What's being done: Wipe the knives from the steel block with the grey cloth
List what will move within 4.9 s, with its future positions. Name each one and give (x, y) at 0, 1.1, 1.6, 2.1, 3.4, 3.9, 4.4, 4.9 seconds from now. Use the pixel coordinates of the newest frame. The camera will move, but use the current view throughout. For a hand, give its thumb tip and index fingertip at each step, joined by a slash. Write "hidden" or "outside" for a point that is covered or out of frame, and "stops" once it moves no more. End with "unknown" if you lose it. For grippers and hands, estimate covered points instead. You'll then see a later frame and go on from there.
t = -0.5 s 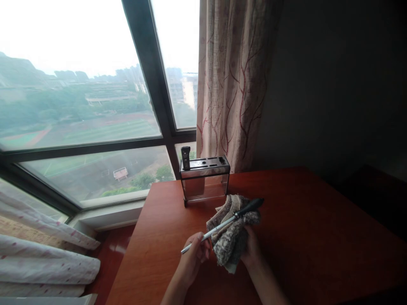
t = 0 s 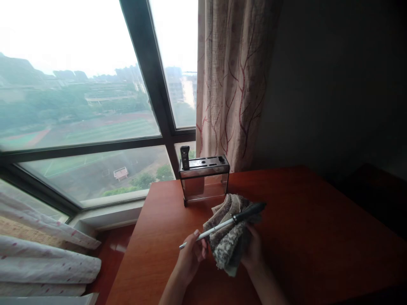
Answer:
black-handled honing steel: (224, 225) (214, 226) (214, 224) (221, 229) (211, 223) (213, 234) (214, 234) (220, 234)
grey patterned cloth: (230, 235) (230, 224) (230, 229) (229, 237) (230, 228) (242, 220) (243, 218) (246, 215)
left hand: (199, 231)/(205, 248) (199, 234)/(206, 244) (195, 230)/(201, 245) (196, 232)/(199, 252) (189, 230)/(199, 242) (203, 235)/(211, 248) (203, 235)/(212, 248) (210, 242)/(215, 249)
right hand: (244, 220)/(233, 220) (234, 222)/(230, 215) (231, 224)/(233, 216) (236, 231)/(231, 223) (233, 223)/(234, 217) (253, 217)/(244, 209) (252, 209)/(248, 204) (255, 206)/(251, 204)

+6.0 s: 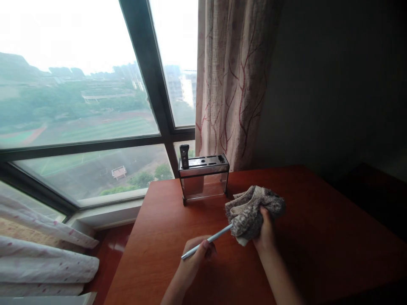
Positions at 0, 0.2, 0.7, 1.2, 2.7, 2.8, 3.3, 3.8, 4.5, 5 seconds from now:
black-handled honing steel: (225, 230) (227, 228) (226, 235) (222, 235) (224, 244) (219, 238) (225, 237) (223, 246) (225, 232) (234, 222)
grey patterned cloth: (252, 213) (255, 212) (254, 207) (247, 202) (242, 203) (242, 202) (240, 202) (234, 204) (239, 202) (235, 213)
left hand: (208, 240)/(216, 240) (203, 243)/(208, 233) (219, 245)/(221, 253) (218, 244)/(219, 253) (225, 250)/(227, 253) (222, 248)/(222, 244) (220, 246)/(225, 259) (222, 246)/(224, 256) (221, 244)/(223, 254) (222, 247)/(228, 264)
right hand: (260, 206)/(256, 202) (264, 205)/(260, 201) (256, 204)/(257, 197) (245, 199)/(249, 194) (248, 201)/(248, 196) (244, 196)/(247, 190) (249, 186)/(245, 187) (236, 199)/(240, 190) (248, 181)/(244, 181) unknown

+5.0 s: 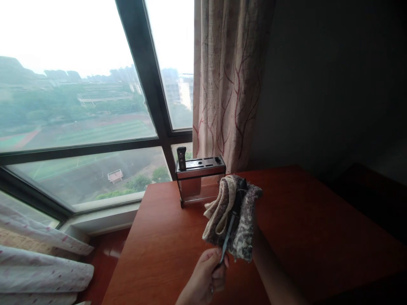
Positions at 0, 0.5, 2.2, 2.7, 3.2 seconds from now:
black-handled honing steel: (231, 223) (223, 209) (217, 181) (213, 189) (204, 165)
grey patterned cloth: (232, 214) (228, 226) (218, 241) (218, 245) (222, 245)
left hand: (220, 247)/(225, 264) (215, 238)/(221, 249) (221, 189)/(223, 185) (214, 172)/(217, 169) (199, 138)/(199, 135)

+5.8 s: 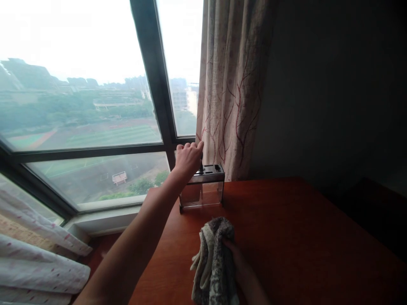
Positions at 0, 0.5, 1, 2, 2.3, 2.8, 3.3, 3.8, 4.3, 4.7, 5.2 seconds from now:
grey patterned cloth: (215, 259) (221, 255) (220, 259) (215, 252) (213, 254) (213, 253) (232, 254) (255, 229) (255, 229) (258, 225) (255, 227)
left hand: (201, 158)/(204, 146) (219, 241)/(204, 209) (211, 250)/(210, 233) unknown
right hand: (222, 237)/(214, 241) (232, 243)/(223, 248) (234, 235)/(224, 247) (230, 229)/(233, 217) (227, 230)/(231, 217) (230, 235)/(234, 224) (247, 229)/(245, 220) (266, 213)/(265, 206) (257, 223)/(255, 213) (258, 246)/(250, 233) (255, 232)/(252, 225)

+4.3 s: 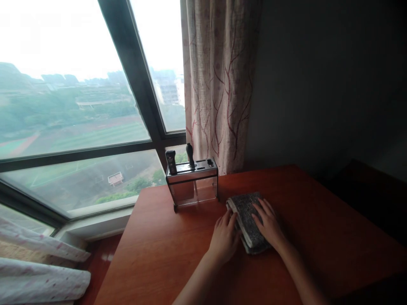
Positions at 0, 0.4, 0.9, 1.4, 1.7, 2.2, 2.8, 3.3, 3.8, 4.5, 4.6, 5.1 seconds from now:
black-handled honing steel: (192, 165) (192, 165) (192, 165) (192, 165) (192, 165) (192, 165) (215, 161) (236, 156) stops
steel-framed knife block: (193, 184) (193, 184) (193, 184) (193, 184) (193, 184) (193, 182) (216, 179) (238, 175) stops
left hand: (239, 233)/(239, 214) (235, 240)/(240, 226) (240, 245)/(245, 241) (231, 245)/(239, 232) (209, 231)/(214, 218) (176, 193)/(167, 179) (201, 191)/(193, 173) (223, 189)/(218, 171) (207, 219)/(208, 208) (205, 229)/(207, 226) (205, 231)/(207, 232) (207, 232)/(208, 234)
right hand: (254, 215)/(251, 205) (255, 238)/(247, 225) (252, 225)/(248, 218) (254, 240)/(248, 224) (248, 237)/(246, 220) (214, 182)/(217, 168) (236, 177)/(238, 163) (256, 173)/(258, 160) (235, 215)/(237, 202) (201, 224)/(199, 232) (201, 225)/(201, 236) (202, 226)/(203, 237)

